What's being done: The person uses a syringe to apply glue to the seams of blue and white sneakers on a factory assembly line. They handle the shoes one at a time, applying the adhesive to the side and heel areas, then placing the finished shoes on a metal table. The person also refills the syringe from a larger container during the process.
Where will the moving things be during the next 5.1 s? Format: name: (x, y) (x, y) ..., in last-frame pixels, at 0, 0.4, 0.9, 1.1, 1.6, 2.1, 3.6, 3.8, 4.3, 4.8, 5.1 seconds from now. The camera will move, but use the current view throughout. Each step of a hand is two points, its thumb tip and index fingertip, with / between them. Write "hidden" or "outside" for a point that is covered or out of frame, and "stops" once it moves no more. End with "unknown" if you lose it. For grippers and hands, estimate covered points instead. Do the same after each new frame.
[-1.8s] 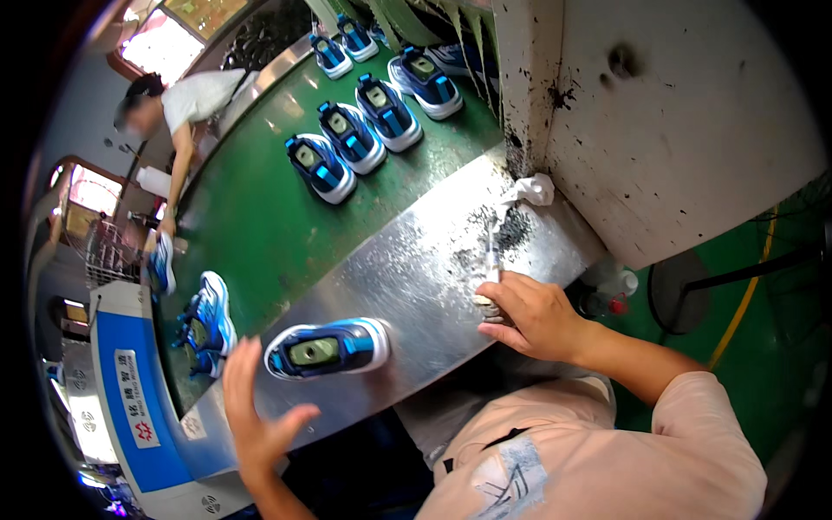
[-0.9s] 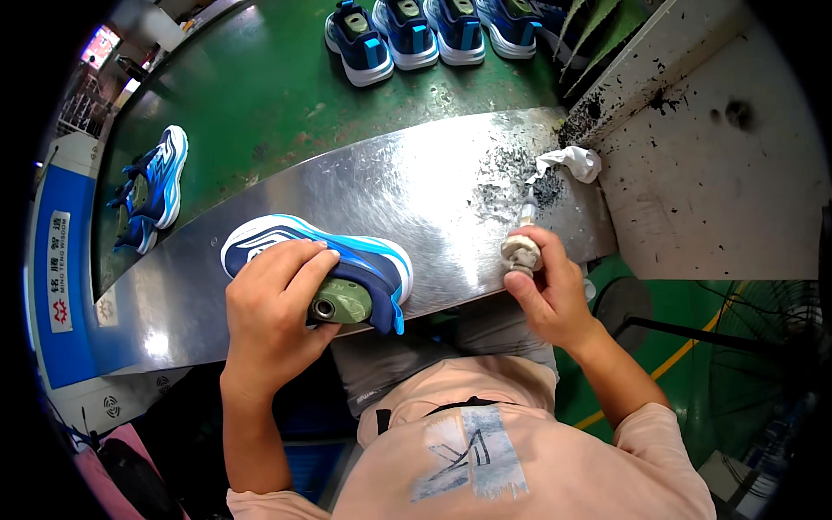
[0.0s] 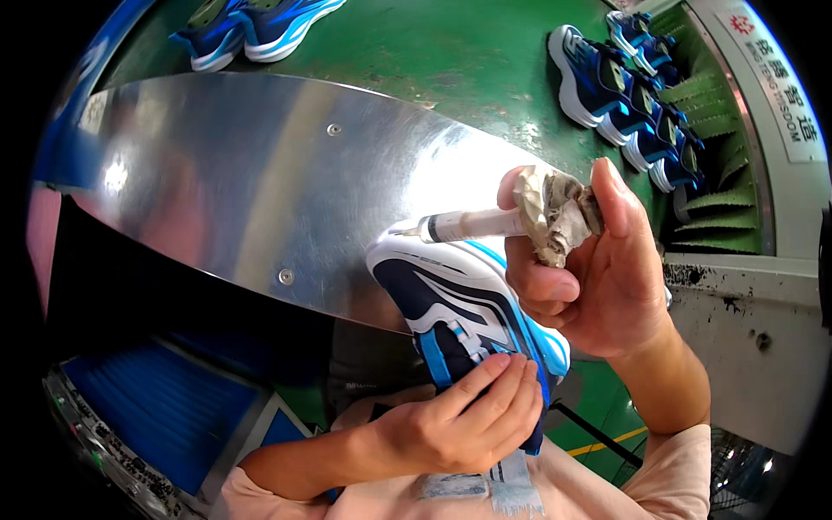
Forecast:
glue syringe with wrapped plunger: (501, 222) (495, 230) (590, 343) (592, 367) (599, 391) (594, 388) (599, 413) (598, 355) (590, 330) (631, 392) (628, 404)
blue and white sneaker: (468, 318) (466, 319) (481, 318) (491, 324) (522, 343) (538, 342) (584, 365) (591, 320) (490, 336) (501, 360) (509, 363)
left hand: (516, 416)/(525, 394) (515, 416)/(523, 393) (500, 405)/(517, 391) (494, 398)/(511, 388) (498, 388)/(516, 364) (500, 379)/(530, 346) (594, 333)/(599, 277) (560, 390)/(611, 345) (504, 397)/(524, 397) (471, 400)/(486, 409) (466, 398)/(478, 396)
right hand: (608, 142)/(498, 202) (615, 147)/(502, 217) (678, 368)/(577, 338) (667, 392)/(578, 365) (669, 408)/(594, 391) (650, 405)/(585, 385) (621, 442)/(594, 404) (627, 357)/(615, 349) (680, 295)/(590, 326) (701, 405)/(628, 395) (685, 420)/(627, 405)

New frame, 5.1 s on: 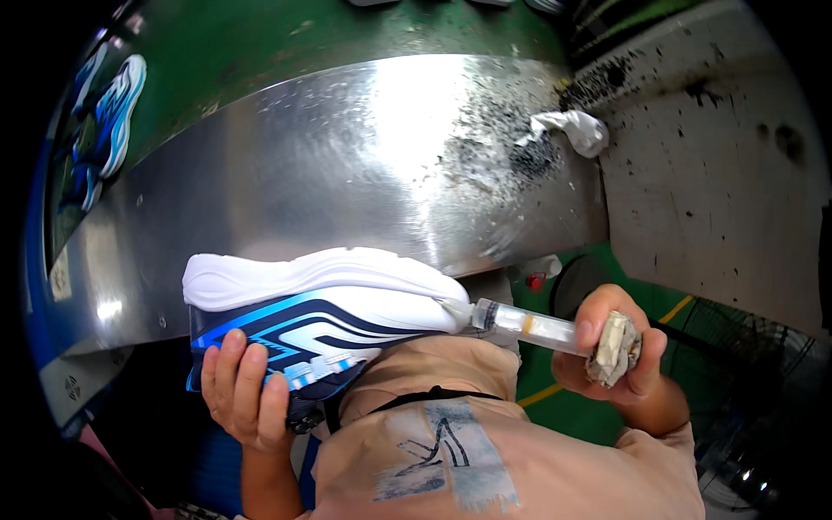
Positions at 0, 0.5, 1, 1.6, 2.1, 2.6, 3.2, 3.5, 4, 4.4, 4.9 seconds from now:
glue syringe with wrapped plunger: (546, 331) (550, 329) (512, 287) (601, 235) (529, 174) (525, 181) (408, 129) (397, 90) (384, 77) (521, 162) (515, 187)
blue and white sneaker: (318, 325) (330, 283) (340, 204) (281, 173) (188, 157) (249, 96) (300, 128) (283, 116) (278, 109) outside outside
left hand: (303, 375)/(273, 377) (290, 338)/(248, 301) (278, 246)/(262, 134) (259, 167)/(250, 106) (151, 94)/(151, 115) (225, 25)/(205, 60) (250, 67)/(226, 98) (233, 57)/(223, 90) (223, 50)/(220, 83) outside (102, 134)/(76, 153)
right hand: (682, 339)/(555, 330) (648, 390)/(539, 333) (557, 407)/(503, 307) (661, 330)/(607, 242) (511, 229)/(523, 176) (491, 241)/(517, 178) (363, 164)/(405, 98) (339, 134)/(388, 68) (337, 117)/(384, 54) (479, 212)/(511, 159) (469, 247)/(501, 191)

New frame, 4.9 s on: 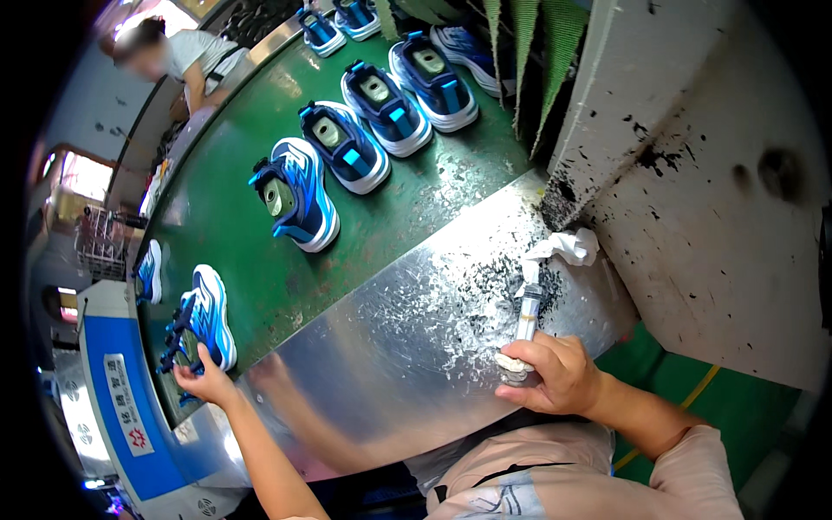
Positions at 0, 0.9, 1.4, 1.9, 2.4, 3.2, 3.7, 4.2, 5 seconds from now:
glue syringe with wrapped plunger: (524, 331) (509, 378) (535, 355) (529, 356) (275, 450) (270, 461) (358, 485) (451, 475) (479, 456)
blue and white sneaker: (205, 322) (320, 415) (348, 450) (336, 452) (350, 457) (360, 451) (349, 457) (355, 464) (374, 450)
left hand: (199, 341)/(180, 355) (357, 487)/(300, 458) (360, 470)/(346, 452) (363, 478)/(347, 458) (397, 499)/(396, 490) (401, 507)/(402, 496) (395, 499)/(395, 492) (389, 496)/(378, 482) (377, 481)/(359, 457)
right hand: (500, 392)/(508, 347) (504, 416)/(504, 372) (526, 391)/(529, 353) (527, 383)/(528, 348) (222, 413)/(268, 435) (217, 456)/(280, 445) outside/(377, 474) (509, 499)/(465, 469) (550, 469)/(487, 451)

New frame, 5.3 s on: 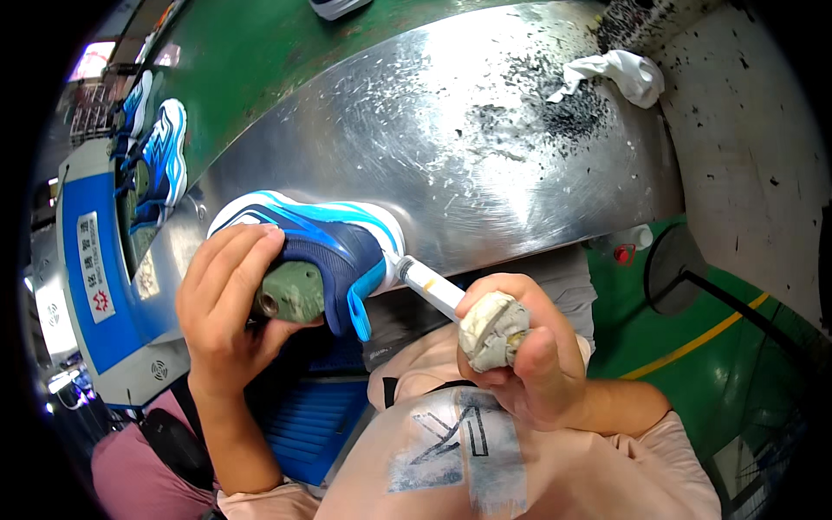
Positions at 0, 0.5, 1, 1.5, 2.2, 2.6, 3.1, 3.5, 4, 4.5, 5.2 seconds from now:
glue syringe with wrapped plunger: (455, 303) (498, 287) (447, 358) (307, 209) (372, 344) (531, 336) (500, 346) (477, 295) (594, 163) (550, 162) (542, 148)
blue and white sneaker: (312, 257) (374, 259) (366, 291) (290, 308) (338, 322) (327, 316) (320, 281) (314, 217) (202, 91) (260, 10) (260, 10)
blue and white sneaker: (159, 156) (159, 156) (159, 156) (159, 156) (159, 156) (159, 156) (159, 156) (159, 156) (159, 156) (159, 156) (194, 172)
left hand: (310, 305)/(274, 234) (344, 258)/(296, 246) (334, 204)/(292, 234) (300, 341)/(294, 330) (344, 362)/(317, 378) (325, 360)/(278, 357) (308, 326)/(249, 295) (278, 262)/(254, 185) (182, 90)/(193, 80) (188, 75)/(168, 72) (200, 207)/(172, 198)
right hand: (559, 344)/(449, 304) (595, 348)/(477, 288) (512, 441)/(453, 346) (338, 118)/(292, 193) (384, 457)/(416, 334) (699, 377)/(543, 335) (585, 477)/(504, 353) (518, 452)/(478, 321) (577, 252)/(589, 165) (520, 233)/(534, 177) (510, 216)/(528, 165)

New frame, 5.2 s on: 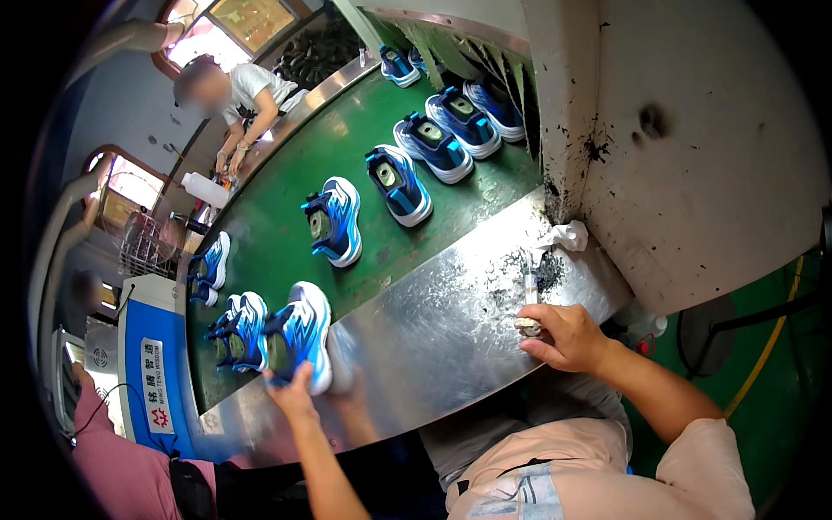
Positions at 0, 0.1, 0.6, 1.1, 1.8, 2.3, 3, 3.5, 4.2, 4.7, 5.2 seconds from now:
glue syringe with wrapped plunger: (529, 304) (531, 304) (551, 290) (534, 320) (320, 394) (309, 402) (413, 418) (486, 397) (510, 370) (505, 387) (515, 395)
blue and white sneaker: (299, 338) (326, 368) (368, 349) (393, 414) (397, 417) (396, 416) (393, 413) (400, 406) (434, 377) (452, 393) (446, 396)
left hand: (305, 364)/(277, 354) (350, 397)/(320, 393) (370, 377)/(357, 330) (424, 451)/(417, 429) (434, 455)/(434, 439) (431, 455)/(431, 441) (427, 448)/(424, 436) (422, 441)/(410, 419) (425, 402)/(401, 362) (435, 359)/(403, 357) (434, 365)/(409, 348)
right hand: (521, 347)/(524, 316) (525, 346)/(526, 316) (562, 297)/(542, 294) (540, 335)/(537, 317) (292, 348)/(315, 388) (266, 366)/(314, 389) (421, 422)/(431, 415) (536, 374)/(496, 398) (554, 364)/(506, 380) (533, 415)/(502, 393) (571, 381)/(523, 392)

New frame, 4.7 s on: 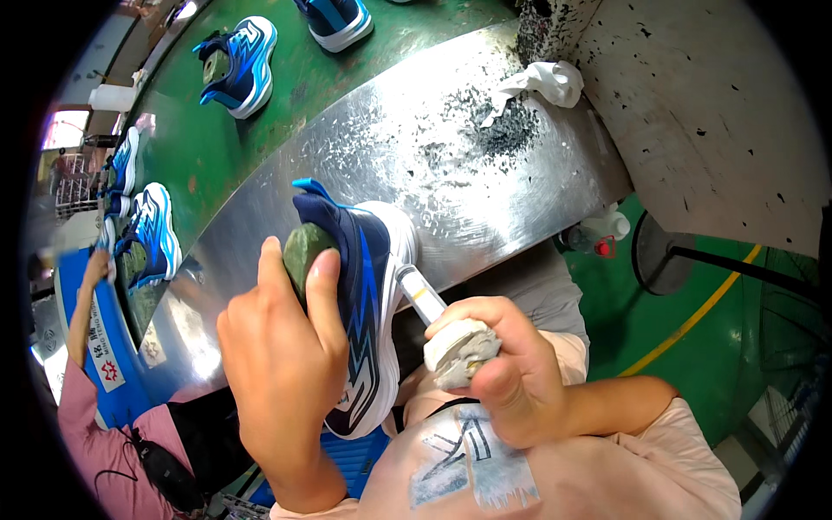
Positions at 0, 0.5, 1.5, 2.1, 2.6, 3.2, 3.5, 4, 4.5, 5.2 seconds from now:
glue syringe with wrapped plunger: (435, 316) (453, 320) (286, 351) (440, 341) (483, 326) (442, 310) (438, 327) (469, 213) (493, 243) (479, 171)
blue and white sneaker: (358, 305) (348, 311) (333, 354) (325, 353) (318, 341) (323, 286) (303, 267) (180, 156) (222, 94) (222, 94)
left hand: (323, 256)/(282, 253) (322, 266)/(286, 239) (339, 398)/(302, 411) (332, 391)/(290, 401) (330, 372)/(256, 379) (309, 330)/(239, 277) (283, 304)/(232, 243) (156, 162)/(153, 161) (191, 136)/(185, 133) (163, 255)/(152, 242)
right hand: (487, 382)/(431, 319) (553, 314)/(467, 316) (239, 340)/(310, 340) (555, 356)/(465, 338) (627, 338)/(498, 329) (495, 431)/(449, 337) (471, 451)/(432, 361) (462, 302)/(459, 245) (486, 299)/(482, 239) (458, 237)/(467, 182)

